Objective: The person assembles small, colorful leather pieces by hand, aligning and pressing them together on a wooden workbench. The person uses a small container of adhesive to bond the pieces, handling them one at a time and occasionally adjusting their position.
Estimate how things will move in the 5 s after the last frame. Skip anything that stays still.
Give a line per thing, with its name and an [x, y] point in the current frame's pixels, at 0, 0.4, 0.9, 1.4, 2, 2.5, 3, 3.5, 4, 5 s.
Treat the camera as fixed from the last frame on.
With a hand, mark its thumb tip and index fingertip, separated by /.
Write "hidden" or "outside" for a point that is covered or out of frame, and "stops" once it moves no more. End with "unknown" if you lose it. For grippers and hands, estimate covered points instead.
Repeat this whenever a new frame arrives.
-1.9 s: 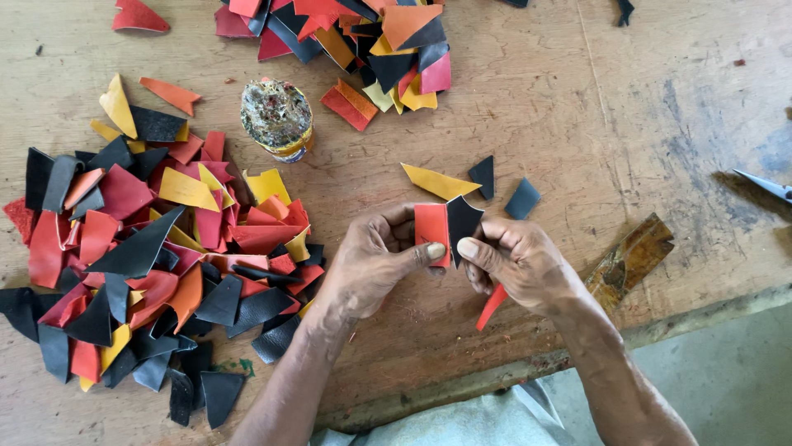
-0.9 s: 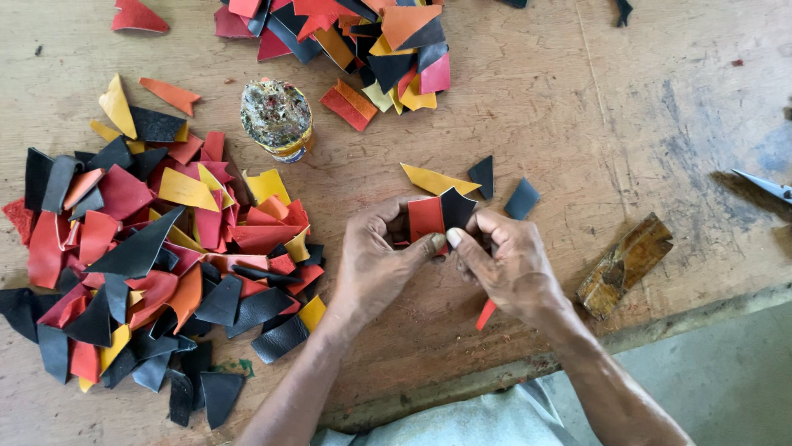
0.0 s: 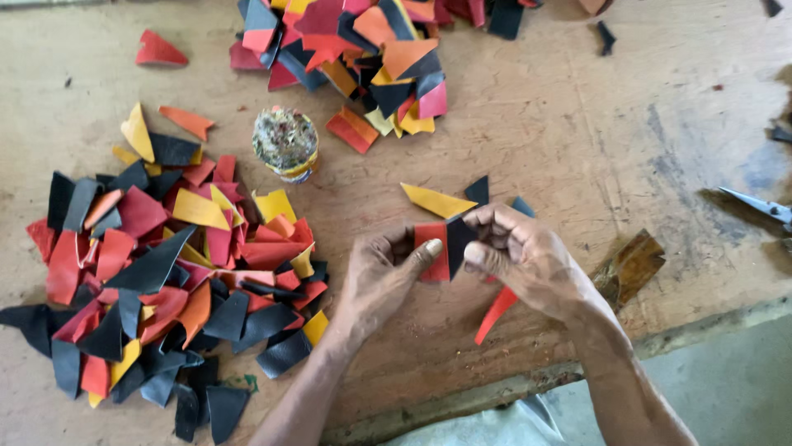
red rectangular leather piece: [431, 248] [429, 264] [428, 261] [418, 235] [421, 274] [420, 300] [472, 259] [346, 72] stops
black pointed leather piece: [458, 242] [453, 263] [451, 259] [448, 231] [440, 241] [442, 273] [459, 230] [358, 99] stops
long red-orange leather strip: [496, 312] [496, 312] [496, 312] [496, 312] [496, 312] [496, 312] [496, 312] [496, 312] [496, 312] [539, 251]
red five-sided leather piece: hidden hidden hidden hidden hidden hidden [385, 285] [385, 285] [421, 266] [434, 268]
left hand: [437, 247]/[441, 239] [439, 250]/[443, 240] [441, 250]/[446, 229] [438, 249]/[433, 221] [425, 241]/[434, 250] [440, 254]/[441, 241] [331, 196]/[337, 188] [385, 237]/[377, 217] [421, 252]/[407, 228] [426, 216]/[423, 185]
right hand: [468, 249]/[462, 234] [459, 244]/[456, 244] [452, 243]/[450, 240] [444, 256]/[445, 233] [437, 269]/[437, 257] [445, 307]/[471, 300] [479, 238]/[467, 220] [482, 209]/[470, 190] [515, 302]/[536, 270] [523, 282]/[532, 265]

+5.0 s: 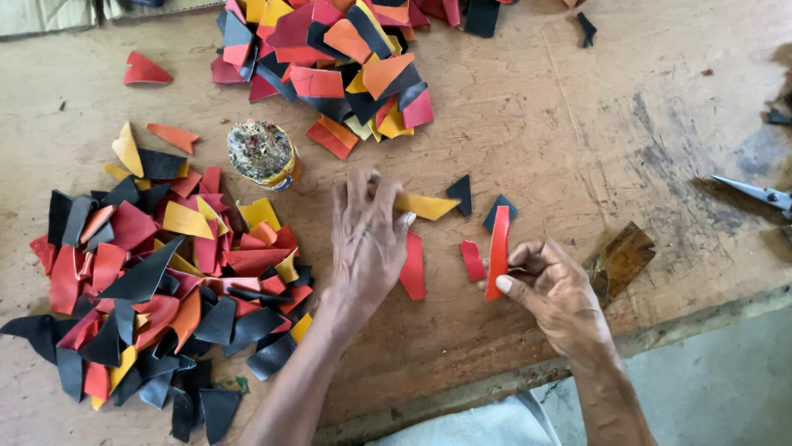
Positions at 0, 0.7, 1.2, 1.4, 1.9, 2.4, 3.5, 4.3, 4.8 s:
yellow trapezoid leather piece: [424, 207] [397, 261] [409, 265] [408, 265] [410, 269] [412, 266] [405, 235] [412, 230] [401, 230]
long red-orange leather strip: [497, 253] [470, 265] [412, 265] [405, 265] [406, 265] [407, 267] [398, 257] [402, 252] [375, 252]
left hand: [402, 221]/[396, 192] [393, 248]/[390, 225] [406, 251]/[405, 225] [408, 250]/[407, 224] [412, 256]/[409, 228] [410, 255]/[409, 227] [404, 254]/[391, 222] [401, 256]/[392, 225] [409, 265]/[398, 233]
right hand: [503, 282]/[512, 265] [478, 293]/[486, 264] [442, 289]/[446, 255] [437, 287]/[442, 254] [437, 287]/[441, 255] [437, 287]/[441, 257] [440, 265]/[447, 235] [458, 259]/[467, 226] [438, 265]/[446, 225]

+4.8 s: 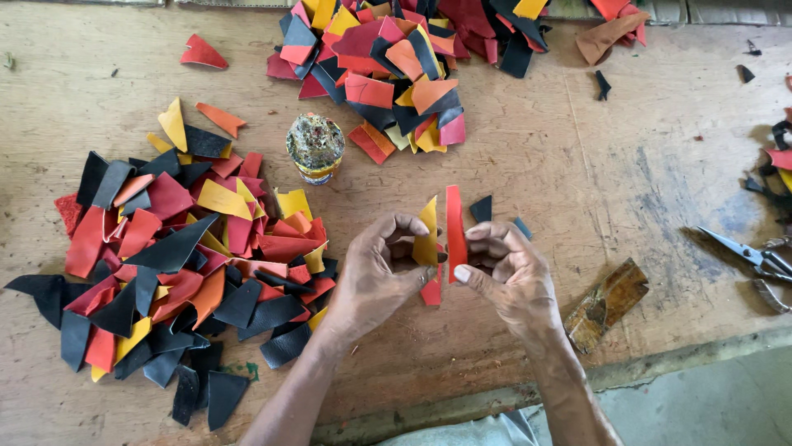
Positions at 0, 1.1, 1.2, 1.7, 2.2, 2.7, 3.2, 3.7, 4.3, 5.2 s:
yellow trapezoid leather piece: [426, 235] [429, 229] [430, 227] [438, 228] [430, 226] [442, 232] [434, 230] [430, 233] [416, 234] [421, 248]
long red-orange leather strip: [455, 232] [449, 228] [451, 225] [458, 227] [460, 227] [461, 229] [454, 229] [451, 235] [432, 244] [439, 253]
left hand: [433, 268]/[426, 236] [439, 267]/[424, 196] [435, 268]/[404, 190] [439, 271]/[410, 191] [435, 262]/[431, 226] [442, 266]/[439, 226] [439, 265]/[437, 225] [435, 258]/[438, 232] [414, 260]/[418, 239] [426, 264]/[425, 248]
right hand: [457, 273]/[469, 236] [450, 273]/[465, 234] [450, 269]/[466, 231] [449, 269]/[466, 225] [452, 262]/[463, 224] [451, 268]/[460, 231] [451, 267]/[458, 236] [455, 261]/[457, 244] [427, 294]/[436, 252] [446, 269]/[445, 252]

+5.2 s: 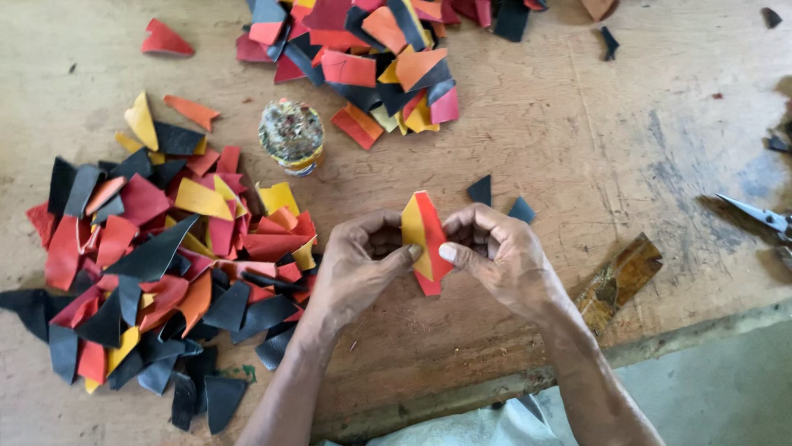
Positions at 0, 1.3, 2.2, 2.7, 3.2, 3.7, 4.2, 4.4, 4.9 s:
yellow trapezoid leather piece: [415, 232] [425, 236] [426, 246] [422, 256] [428, 264] [433, 270] [428, 273] [431, 281] [428, 240]
long red-orange leather strip: [434, 235] [441, 235] [444, 246] [441, 253] [446, 255] [451, 261] [445, 264] [450, 276] [448, 240]
left hand: [420, 249]/[420, 231] [428, 257]/[430, 227] [425, 245]/[427, 222] [426, 244]/[428, 221] [428, 242]/[431, 225] [427, 235]/[430, 230] [427, 237]/[429, 224] [427, 239]/[427, 229] [436, 250]/[437, 219]
right hand: [442, 253]/[441, 235] [443, 245]/[444, 232] [441, 242]/[440, 235] [443, 239]/[441, 228] [447, 233]/[445, 224] [445, 232]/[444, 223] [441, 234]/[438, 231] [437, 237]/[435, 232] [459, 238]/[457, 224]

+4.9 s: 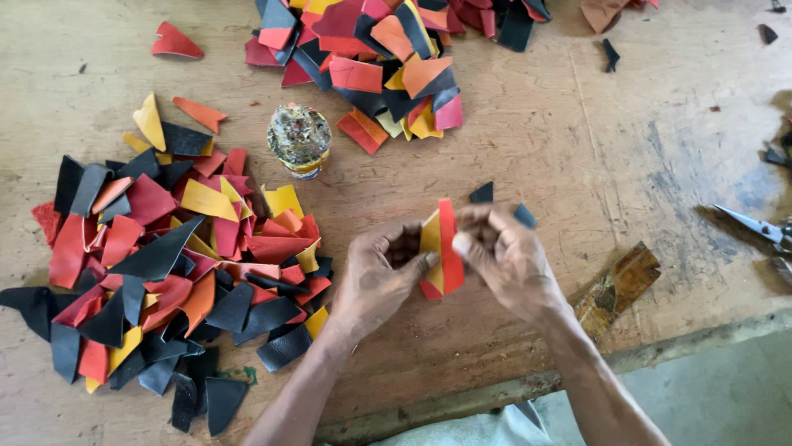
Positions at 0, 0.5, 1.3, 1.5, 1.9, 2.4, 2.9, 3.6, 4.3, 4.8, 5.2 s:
yellow trapezoid leather piece: [431, 245] [426, 237] [432, 235] [437, 246] [433, 270] [435, 275] [428, 278] [406, 284] [411, 81] [397, 72] [397, 72]
long red-orange leather strip: [449, 245] [444, 235] [451, 233] [455, 246] [453, 264] [454, 268] [446, 268] [426, 266] [435, 83] [406, 89] [406, 89]
blue-black rectangular leather piece: [525, 216] [525, 216] [525, 216] [525, 216] [525, 216] [525, 216] [525, 216] [525, 216] [525, 216] [516, 224] [515, 231]
red five-sided leather piece: [429, 290] [429, 290] [429, 290] [429, 290] [429, 290] [429, 290] [429, 290] [429, 290] [429, 290] [429, 290] [428, 264]
left hand: [438, 255]/[440, 225] [431, 258]/[435, 243] [435, 262]/[440, 248] [440, 268]/[442, 243] [435, 253]/[435, 249] [435, 254]/[440, 249] [431, 250]/[430, 250] [413, 239]/[417, 244] [386, 206]/[379, 188] [418, 271]/[414, 229] [427, 270]/[424, 228]
right hand: [461, 244]/[459, 229] [450, 262]/[448, 261] [452, 261]/[452, 271] [450, 257]/[446, 245] [453, 245]/[448, 248] [449, 251]/[447, 255] [448, 251]/[451, 261] [419, 299]/[427, 271] [496, 156]/[499, 108] [516, 236]/[521, 200] [511, 238]/[519, 209]

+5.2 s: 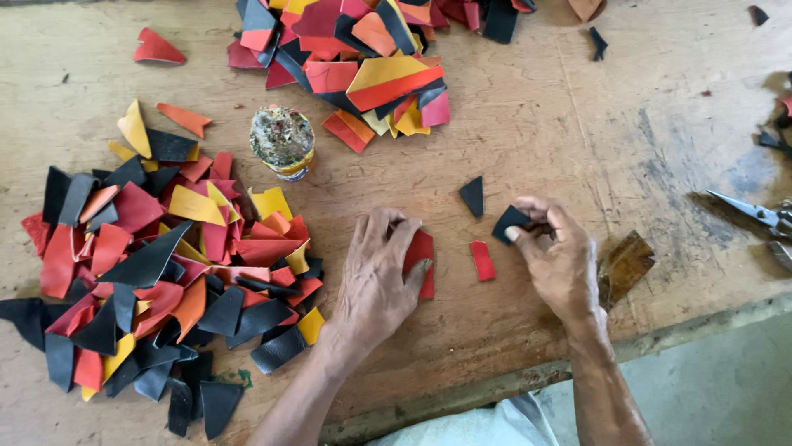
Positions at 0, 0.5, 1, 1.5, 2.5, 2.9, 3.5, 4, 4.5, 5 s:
blue-black rectangular leather piece: [510, 224] [507, 230] [502, 228] [507, 225] [500, 235] [500, 235] [493, 269] [478, 238] [429, 264] hidden
black triangular leather piece: [473, 195] [473, 195] [473, 195] [478, 193] [452, 225] [452, 225] [452, 225] [452, 225] [420, 248] hidden
small red leather piece: [481, 260] [481, 260] [481, 260] [481, 260] [481, 260] [481, 260] [481, 260] [464, 238] hidden hidden
red five-sided leather piece: [421, 261] [448, 274] [448, 274] [448, 274] [431, 262] [424, 265] [429, 270] [432, 282] stops
left hand: [423, 268]/[418, 226] [414, 245]/[414, 215] [426, 228]/[428, 210] [478, 207]/[482, 181] [425, 266]/[419, 227] [417, 250]/[418, 224] [415, 251]/[412, 234] [410, 244]/[413, 221] [418, 260]/[414, 240] [359, 214]/[352, 193]
right hand: [509, 232]/[517, 202] [517, 232]/[522, 196] [516, 252]/[522, 220] [500, 236]/[519, 197] [512, 248]/[514, 210] [503, 258]/[511, 233] [496, 273]/[500, 240] [473, 242]/[470, 209] [433, 263]/[431, 248] [337, 160]/[335, 118]

